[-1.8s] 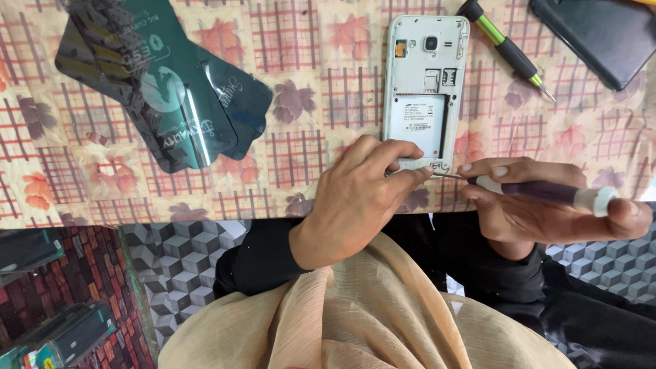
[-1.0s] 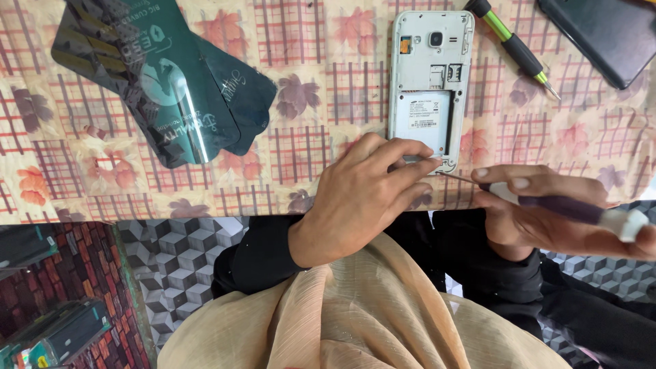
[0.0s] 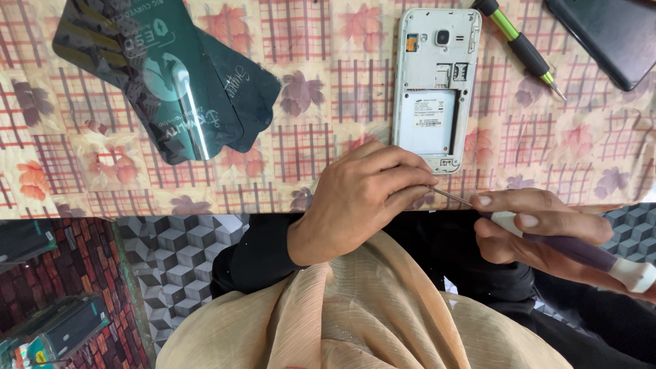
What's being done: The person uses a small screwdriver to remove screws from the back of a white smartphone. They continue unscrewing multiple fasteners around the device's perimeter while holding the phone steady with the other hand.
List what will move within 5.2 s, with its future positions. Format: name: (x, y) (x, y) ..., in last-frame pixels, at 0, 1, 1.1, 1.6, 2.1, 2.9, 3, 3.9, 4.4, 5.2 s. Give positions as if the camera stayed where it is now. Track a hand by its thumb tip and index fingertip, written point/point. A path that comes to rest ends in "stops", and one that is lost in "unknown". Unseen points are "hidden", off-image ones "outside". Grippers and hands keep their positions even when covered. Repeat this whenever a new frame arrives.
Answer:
purple and white screwdriver: (548, 238) (570, 206) (569, 205) (561, 210) (533, 211) (534, 192) (539, 183) (534, 208) (536, 204) (541, 218)
left hand: (427, 199)/(431, 180) (423, 192)/(428, 161) (422, 191)/(428, 161) (419, 192)/(428, 162) (419, 191)/(428, 162) outside outside (314, 3)/outside outside (319, 8)/outside
right hand: (491, 228)/(557, 211) (647, 244)/(562, 187) (566, 228)/(556, 180) (511, 206)/outside (549, 229)/(499, 201) (521, 212)/(569, 150) (509, 202)/(591, 184) (483, 195)/(610, 224) (496, 198)/(581, 220) (489, 204)/(606, 241)

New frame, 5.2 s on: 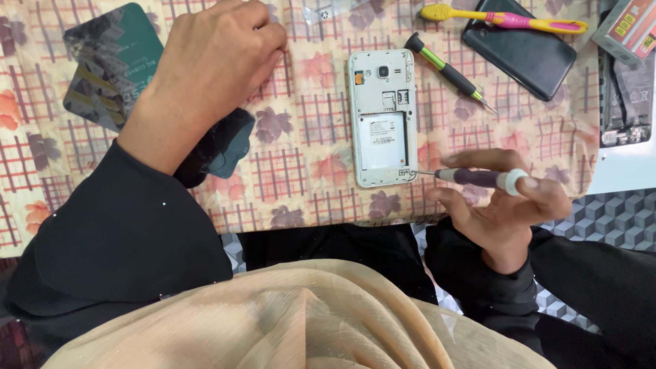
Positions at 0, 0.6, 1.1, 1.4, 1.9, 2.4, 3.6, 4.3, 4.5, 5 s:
purple and white screwdriver: (469, 177) (456, 193) (465, 184) (472, 185) (518, 191) (496, 189) (493, 199) (492, 184) (481, 179) (468, 182)
left hand: (274, 50)/(267, 44) (315, 93)/(308, 89) (337, 118)/(330, 117) (355, 133)/(349, 120) (394, 159)/(396, 134) (395, 167)/(401, 128) (395, 166)/(399, 125) (394, 147)/(399, 111) (391, 143)/(396, 107) (393, 144)/(397, 102)
right hand: (433, 181)/(512, 176) (432, 181)/(451, 171) (442, 180)/(503, 187) (441, 187)/(509, 182) (477, 176)/(602, 204) (458, 181)/(613, 214) (456, 189)/(477, 175) (466, 173)/(581, 190) (454, 185)/(571, 185) (443, 186)/(532, 190)

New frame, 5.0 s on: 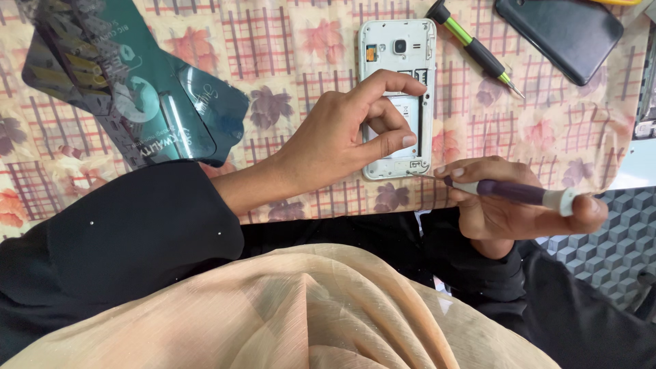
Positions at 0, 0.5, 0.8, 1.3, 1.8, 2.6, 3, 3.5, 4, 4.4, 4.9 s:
purple and white screwdriver: (494, 189) (465, 197) (474, 190) (465, 199) (464, 199) (474, 190) (467, 202) (472, 192) stops
left hand: (412, 142)/(421, 93) (413, 139)/(421, 93) (407, 128)/(417, 90) (372, 81)/(389, 68) (367, 76)/(385, 66) (369, 74)/(385, 67) (367, 78)/(386, 64) (368, 79)/(386, 65) (370, 83)/(387, 70) (380, 100)/(396, 81) (403, 138)/(408, 126)
right hand: (462, 188)/(570, 207) (430, 180)/(520, 200) (439, 180)/(526, 184) (432, 196)/(515, 208) (439, 200)/(520, 219) (436, 188)/(540, 196) (433, 198)/(526, 213) (436, 194)/(522, 207) (441, 187)/(540, 204) (446, 193)/(525, 201) (474, 196)/(532, 195)

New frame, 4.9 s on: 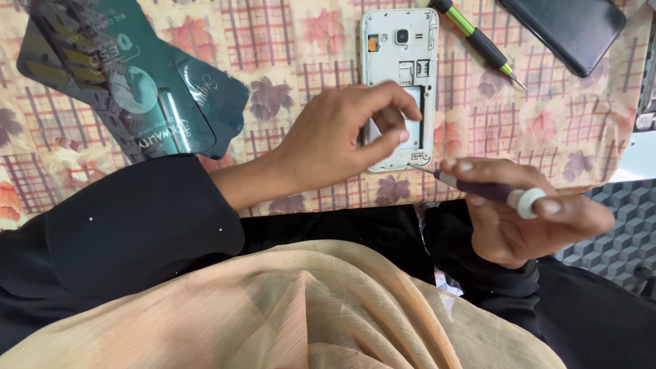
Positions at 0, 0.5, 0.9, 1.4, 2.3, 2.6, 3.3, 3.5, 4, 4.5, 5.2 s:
purple and white screwdriver: (476, 187) (471, 190) (473, 188) (479, 178) (494, 193) (481, 192) (500, 178) (488, 179) (510, 169) (519, 194) (518, 201)
left hand: (405, 134)/(411, 121) (396, 154)/(416, 111) (396, 155)/(415, 114) (399, 155)/(412, 129) (401, 170)/(412, 150) (399, 172)/(411, 144) (399, 158)/(408, 140) (398, 158)/(406, 140) (400, 151)/(410, 131) (408, 155)/(421, 139) (405, 161)/(416, 145)
right hand: (476, 193)/(537, 194) (462, 196)/(538, 202) (453, 192)/(529, 202) (459, 187)/(547, 191) (465, 199)/(560, 213) (458, 189)/(539, 207) (477, 184)/(559, 194) (465, 174)/(556, 192) (479, 171)/(578, 164) (481, 213)/(606, 222) (479, 204)/(599, 208)

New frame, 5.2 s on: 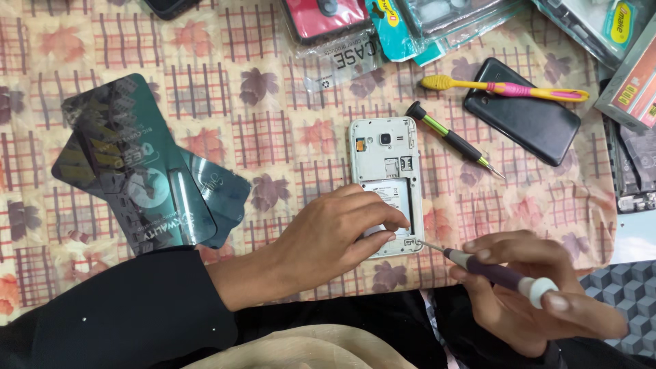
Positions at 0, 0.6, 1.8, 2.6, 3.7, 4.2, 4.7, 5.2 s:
purple and white screwdriver: (487, 271) (482, 274) (491, 273) (483, 255) (479, 262) (512, 270) (589, 226) (584, 228)
left hand: (389, 240)/(397, 227) (389, 242)/(397, 228) (390, 238)/(397, 223) (392, 238)/(398, 223) (391, 239)/(397, 224) (391, 239)/(398, 223) (408, 244)/(427, 226) (416, 229)/(412, 226)
right hand: (459, 276)/(547, 271) (448, 269)/(531, 286) (488, 280)/(548, 272) (476, 261)/(562, 246) (451, 264)/(535, 261) (474, 265)/(582, 269) (558, 230)/outside (551, 225)/outside

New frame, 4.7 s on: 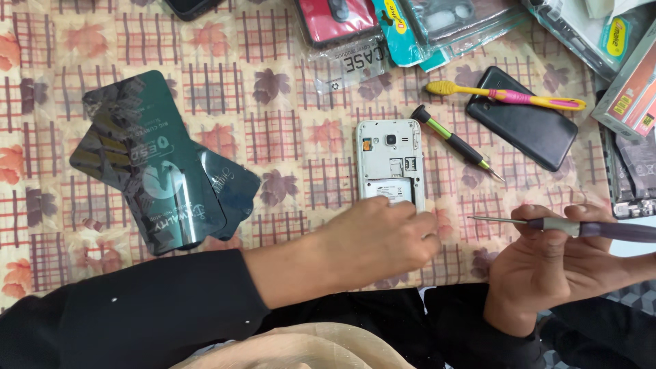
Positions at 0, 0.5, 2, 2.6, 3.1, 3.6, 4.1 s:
purple and white screwdriver: (584, 229) (579, 229) (466, 278) (465, 287) (449, 284) (440, 259) (446, 262)
left hand: (410, 243)/(428, 226) (418, 230)/(414, 226) (366, 227)/(364, 207) (371, 244)/(367, 223) (369, 245)/(367, 223) (371, 242)/(368, 222) (371, 242)/(371, 220)
right hand: (555, 231)/outside (548, 225)/outside (516, 287)/(448, 265) (492, 301)/(450, 272) (503, 314)/(422, 296) (426, 264)/(471, 258) (443, 269)/(448, 271)

